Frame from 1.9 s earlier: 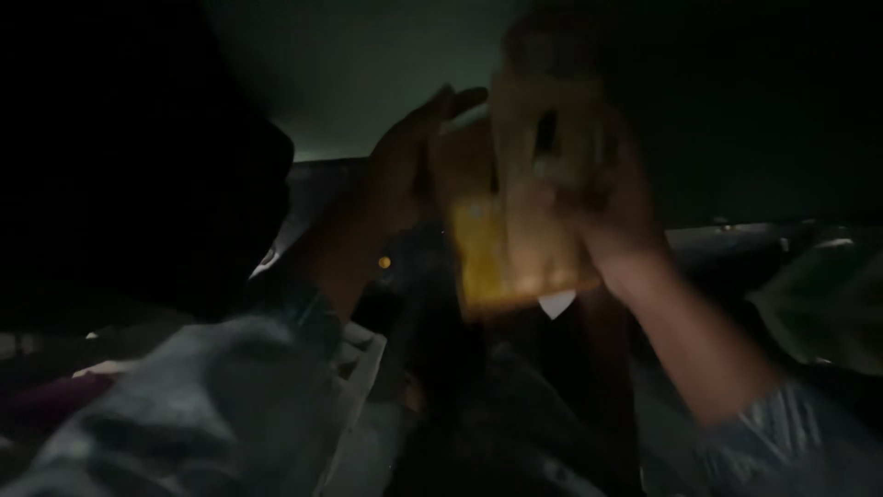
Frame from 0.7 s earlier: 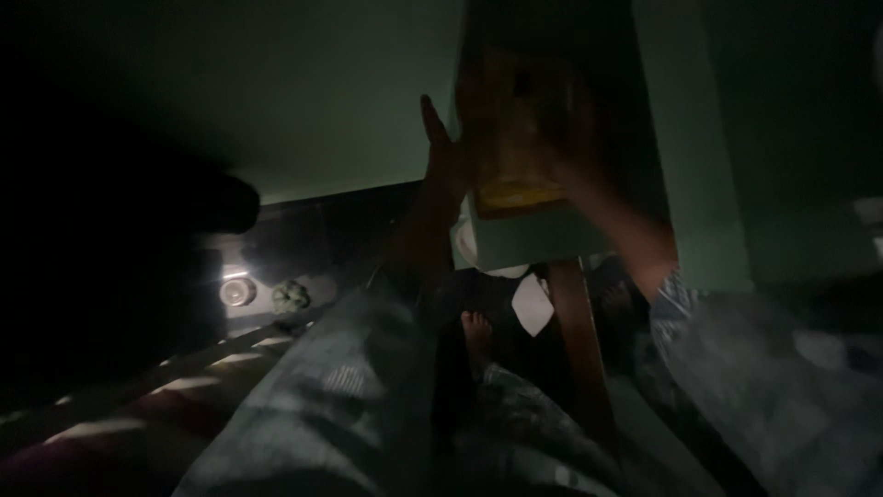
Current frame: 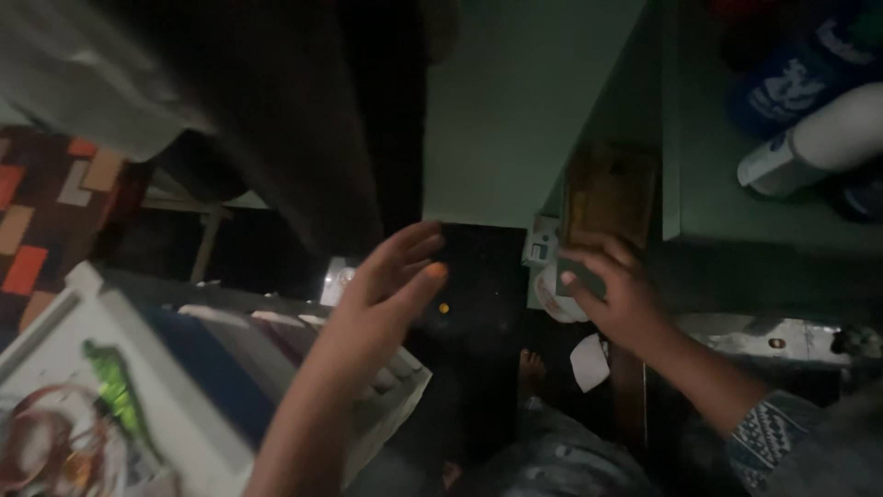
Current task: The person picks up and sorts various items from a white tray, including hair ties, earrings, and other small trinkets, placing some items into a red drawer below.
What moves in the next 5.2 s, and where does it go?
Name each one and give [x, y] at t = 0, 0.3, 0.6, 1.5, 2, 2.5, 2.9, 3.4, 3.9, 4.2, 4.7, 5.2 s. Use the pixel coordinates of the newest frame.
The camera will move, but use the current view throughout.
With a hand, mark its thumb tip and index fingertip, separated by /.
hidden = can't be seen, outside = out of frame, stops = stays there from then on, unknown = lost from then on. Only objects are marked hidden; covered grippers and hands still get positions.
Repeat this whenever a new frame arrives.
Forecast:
dark maroon makeup pencil: hidden hidden [246, 374] [246, 374] [246, 374] [246, 374] [144, 342] [74, 433] [87, 480] [133, 472] [152, 447] [98, 449]
left hand: [439, 270]/[433, 226] [226, 389]/[231, 340] [171, 485]/[173, 439] [201, 406]/[158, 375] [174, 402]/[167, 373] [172, 394]/[165, 374] [19, 420]/[57, 382] outside outside [6, 449]/[55, 449] [60, 413]/[100, 389] outside/[0, 444]
right hand: [566, 279]/[563, 253] [456, 291]/[446, 272] [326, 339]/[314, 323] [281, 357]/[229, 338] [263, 359]/[226, 338] [247, 376]/[230, 346] [123, 368]/[146, 355] [128, 427]/[159, 426] [256, 385]/[230, 385] [233, 387]/[202, 384] [125, 413]/[131, 406] [177, 350]/[172, 338]

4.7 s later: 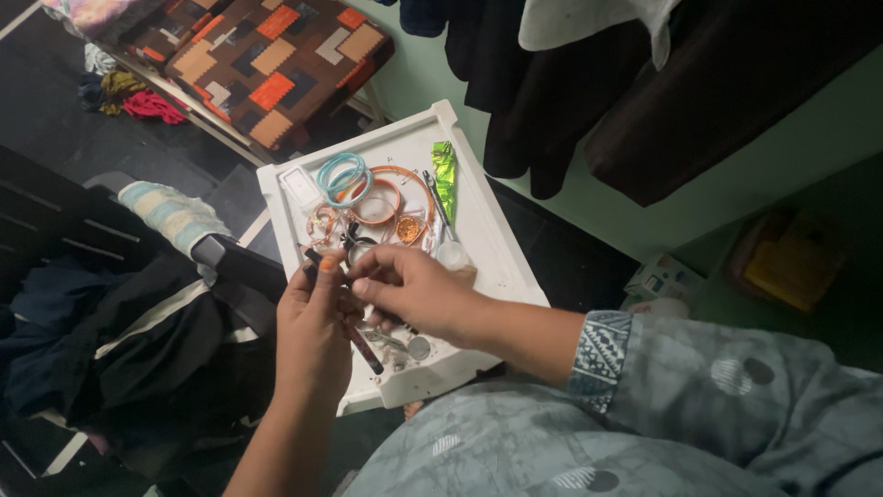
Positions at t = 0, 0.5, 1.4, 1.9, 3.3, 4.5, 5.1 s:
dark maroon makeup pencil: [345, 315] [309, 294] [319, 325] [342, 297] [356, 332] [310, 348] [315, 335]
slim black eyeliner pencil: [439, 200] [439, 200] [411, 204] [335, 254] [347, 316] [306, 334] hidden
small round translucent jar: [451, 257] [451, 257] [451, 257] hidden [425, 250] [414, 290] [421, 300]
left hand: [324, 264]/[342, 258] [260, 255]/[275, 262] [281, 268]/[299, 267] [299, 238]/[325, 226] [345, 257]/[358, 264] [317, 278]/[324, 275] [367, 289]/[362, 269]
right hand: [359, 286]/[351, 280] [400, 259]/[394, 246] [420, 237]/[420, 204] [368, 287]/[358, 285] [389, 279]/[379, 239] [403, 307]/[397, 284] [426, 276]/[414, 258]

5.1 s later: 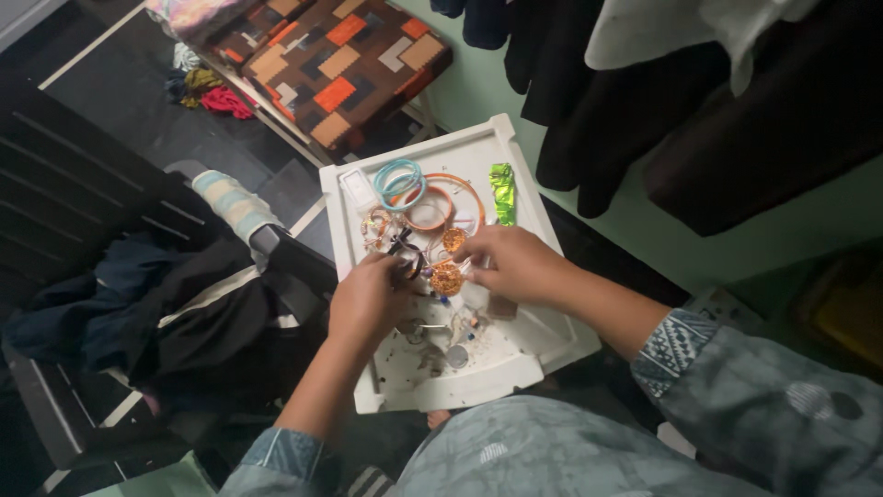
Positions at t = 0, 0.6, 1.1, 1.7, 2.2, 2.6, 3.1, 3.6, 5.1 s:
dark maroon makeup pencil: [362, 323] [371, 309] [402, 293] [386, 323] [373, 323] [387, 330] [392, 321] [393, 318] [359, 324]
slim black eyeliner pencil: hidden hidden hidden [375, 262] [372, 263] [383, 259] [368, 261] [370, 261] [331, 276]
black hair tie: [406, 261] [389, 253] [443, 243] [435, 256] [413, 257] [412, 258] [411, 241] [409, 244] [360, 246]
black hair tie: [394, 299] [394, 299] [402, 292] [419, 282] [405, 279] [405, 270] [404, 259] [408, 255] [352, 255]
left hand: [411, 286]/[407, 267] [411, 262]/[411, 255] [422, 309]/[405, 300] [410, 254]/[415, 257] [416, 260]/[411, 272] [405, 249]/[425, 275] [394, 242]/[406, 258] [397, 246]/[408, 253] [366, 260]/[376, 267]
right hand: [469, 280]/[459, 262] [434, 251]/[421, 238] [438, 231]/[442, 237] [429, 257]/[436, 265] [430, 241]/[440, 252] [432, 232]/[422, 226] [469, 262]/[463, 246] [516, 312]/[490, 284] [468, 258]/[460, 253]

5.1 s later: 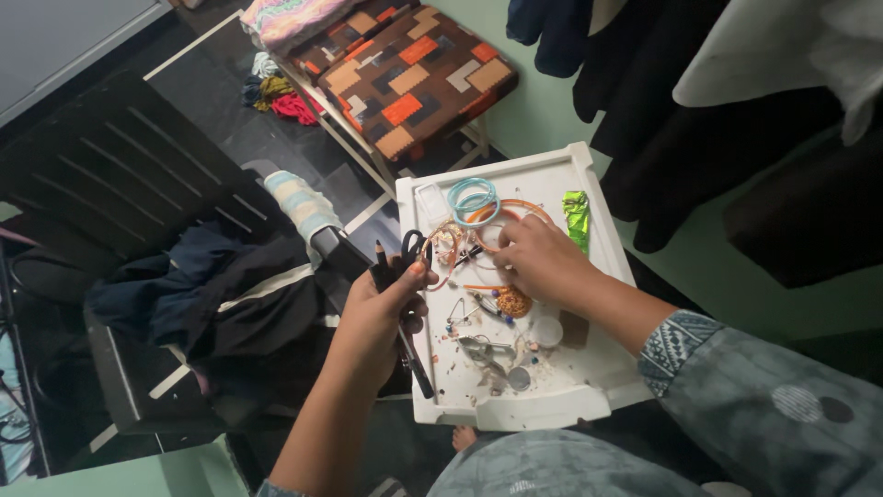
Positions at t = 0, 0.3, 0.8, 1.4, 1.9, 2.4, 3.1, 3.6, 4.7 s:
dark maroon makeup pencil: [404, 326] [403, 325] [427, 328] [392, 331] [398, 325] [404, 336] [407, 339] [403, 342] [410, 337]
slim black eyeliner pencil: [384, 276] [385, 274] [412, 266] [365, 274] [372, 272] [381, 281] [387, 286] [385, 283] [393, 276]
black hair tie: [414, 251] [412, 250] [437, 240] [397, 256] [404, 255] [412, 265] [418, 268] [417, 272] [426, 267]
black hair tie: [419, 258] [418, 257] [441, 247] [403, 264] [410, 263] [417, 273] [423, 276] [423, 281] [432, 275]
thin rose-gold bangles: [441, 258] [441, 256] [462, 249] [425, 267] [432, 266] [439, 278] [443, 282] [441, 285] [450, 280]
light blue bangles: [473, 202] [473, 202] [473, 202] [466, 201] [479, 230] [499, 277] stops
shiny green henna cone: [577, 218] [577, 218] [577, 218] [577, 218] [577, 218] [577, 218] [577, 218] [575, 206] [573, 238]
left hand: [418, 266]/[425, 273] [419, 263]/[431, 277] [445, 257]/[455, 261] [395, 262]/[401, 268] [401, 259]/[405, 269] [410, 270]/[413, 278] [413, 274]/[419, 281] [413, 275]/[415, 283] [421, 269]/[423, 277]
right hand: [510, 276]/[502, 270] [511, 268]/[507, 260] [487, 246]/[479, 233] [453, 226]/[454, 183] [468, 270]/[451, 237] [484, 255]/[466, 231] [470, 293]/[453, 278] [510, 262]/[505, 219] [519, 330]/[492, 280]

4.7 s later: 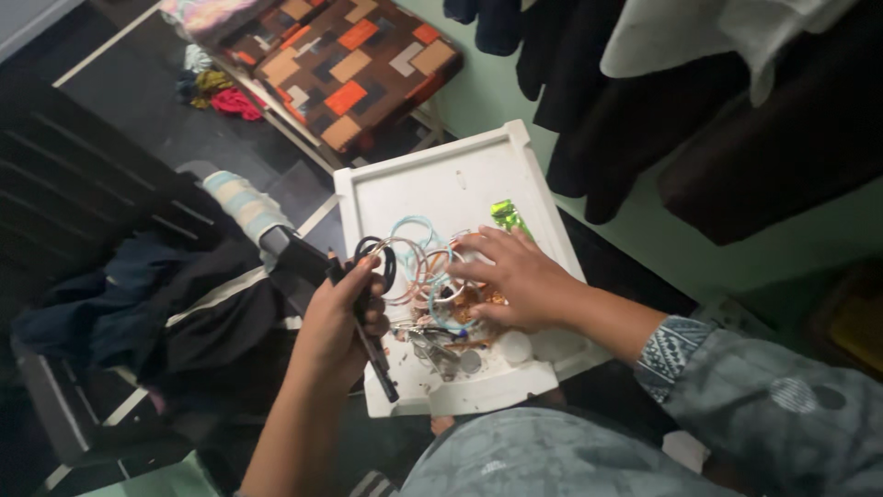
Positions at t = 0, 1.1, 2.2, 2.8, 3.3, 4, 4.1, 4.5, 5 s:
dark maroon makeup pencil: [363, 334] [389, 334] [372, 334] [391, 327] [378, 333] [390, 314] [389, 315] [379, 332] [364, 327]
slim black eyeliner pencil: [338, 273] [391, 286] [368, 283] [397, 278] [374, 280] [393, 277] [391, 276] [374, 282] [360, 277]
black hair tie: [373, 260] [408, 259] [378, 258] [411, 252] [382, 255] [394, 244] [392, 245] [378, 253] [371, 248]
black hair tie: [379, 268] [411, 266] [383, 265] [416, 259] [387, 262] hidden hidden hidden hidden
thin rose-gold bangles: [399, 271] [431, 272] [393, 267] [426, 263] [397, 260] [407, 249] [404, 250] [392, 255] [380, 252]
light blue bangles: [439, 283] [443, 281] [445, 272] [438, 272] [410, 270] [413, 254] [409, 255] [398, 265] [378, 258]
wide orange and gold bangle: hidden [485, 278] [485, 278] [485, 278] [483, 263] [456, 268] [451, 264] [428, 268] [412, 261]
thin orange headband: [452, 261] [452, 261] [452, 261] [452, 261] [452, 261] [452, 261] [452, 261] [452, 261] [474, 246]
left hand: [367, 262]/[372, 270] [421, 277]/[424, 280] [398, 274]/[407, 281] [433, 274]/[432, 273] [411, 277]/[409, 281] [430, 277]/[429, 261] [428, 274]/[425, 262] [414, 277]/[411, 278] [397, 274]/[398, 276]
right hand: [477, 313]/[446, 265] [459, 270]/[456, 257] [480, 281]/[473, 269] [447, 271]/[442, 258] [489, 287]/[481, 274] [471, 256]/[466, 257] [457, 249]/[453, 257] [468, 235]/[462, 216] [514, 233]/[508, 224]

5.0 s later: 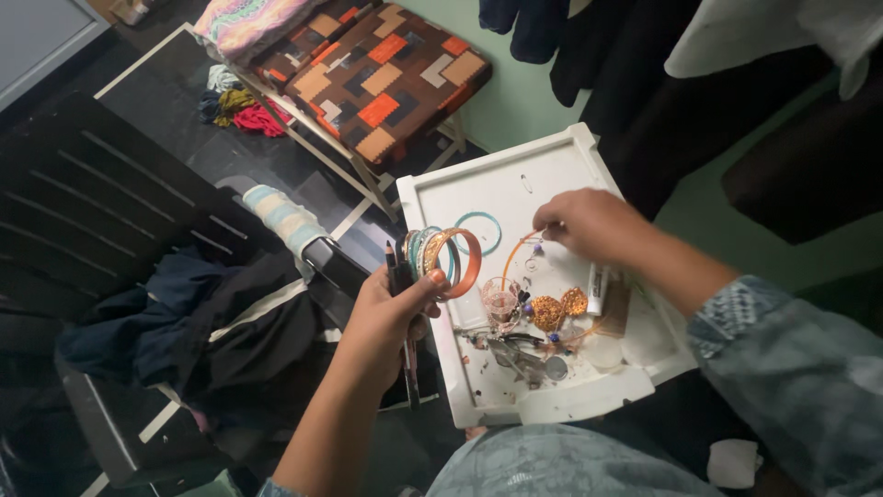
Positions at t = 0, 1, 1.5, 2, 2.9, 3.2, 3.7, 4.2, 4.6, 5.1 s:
dark maroon makeup pencil: [403, 329] [398, 325] [369, 320] [354, 321] [383, 333] [392, 339] [454, 346] [480, 380] [535, 445] outside
slim black eyeliner pencil: [399, 279] [393, 274] [358, 269] [343, 273] [379, 279] [395, 282] [460, 299] [491, 335] [555, 396] [574, 493]
black hair tie: [410, 250] [401, 246] hidden hidden hidden [400, 256] [463, 268] [504, 297] [575, 361] [589, 464]
thin rose-gold bangles: [418, 254] [417, 250] [389, 241] [374, 244] [406, 253] [415, 261] [475, 273] [523, 306] [590, 373] [606, 480]
light blue bangles: [430, 258] [433, 255] [403, 247] [388, 249] [419, 261] [429, 268] [491, 279] [534, 312] [600, 383] [614, 489]
single teal bangle: [477, 233] [477, 233] [477, 233] [477, 233] [491, 284] [493, 254] [558, 364] outside hidden outside
wide orange and gold bangle: [453, 262] [453, 268] [420, 257] [406, 259] [438, 273] [451, 278] [511, 290] [556, 335] [614, 403] outside
thin orange headband: [524, 246] [437, 241] [391, 221] [374, 227] [399, 245] [410, 270] [517, 319] [624, 423] outside outside
left hand: [437, 275]/[435, 278] [429, 267]/[431, 278] [390, 259]/[397, 270] [373, 261]/[382, 272] [413, 271]/[415, 285] [435, 280]/[434, 286] [504, 304]/[498, 298] [556, 358]/[535, 340] [631, 451]/[602, 398] outside/[611, 490]
right hand: [546, 236]/[539, 227] [510, 192]/[515, 155] [514, 266]/[499, 241] [455, 234]/[461, 190] [510, 273]/[501, 269] [527, 240]/[521, 233] [539, 277]/[534, 273] [563, 336]/[542, 249] [615, 391]/[600, 339] [656, 461]/[615, 419]

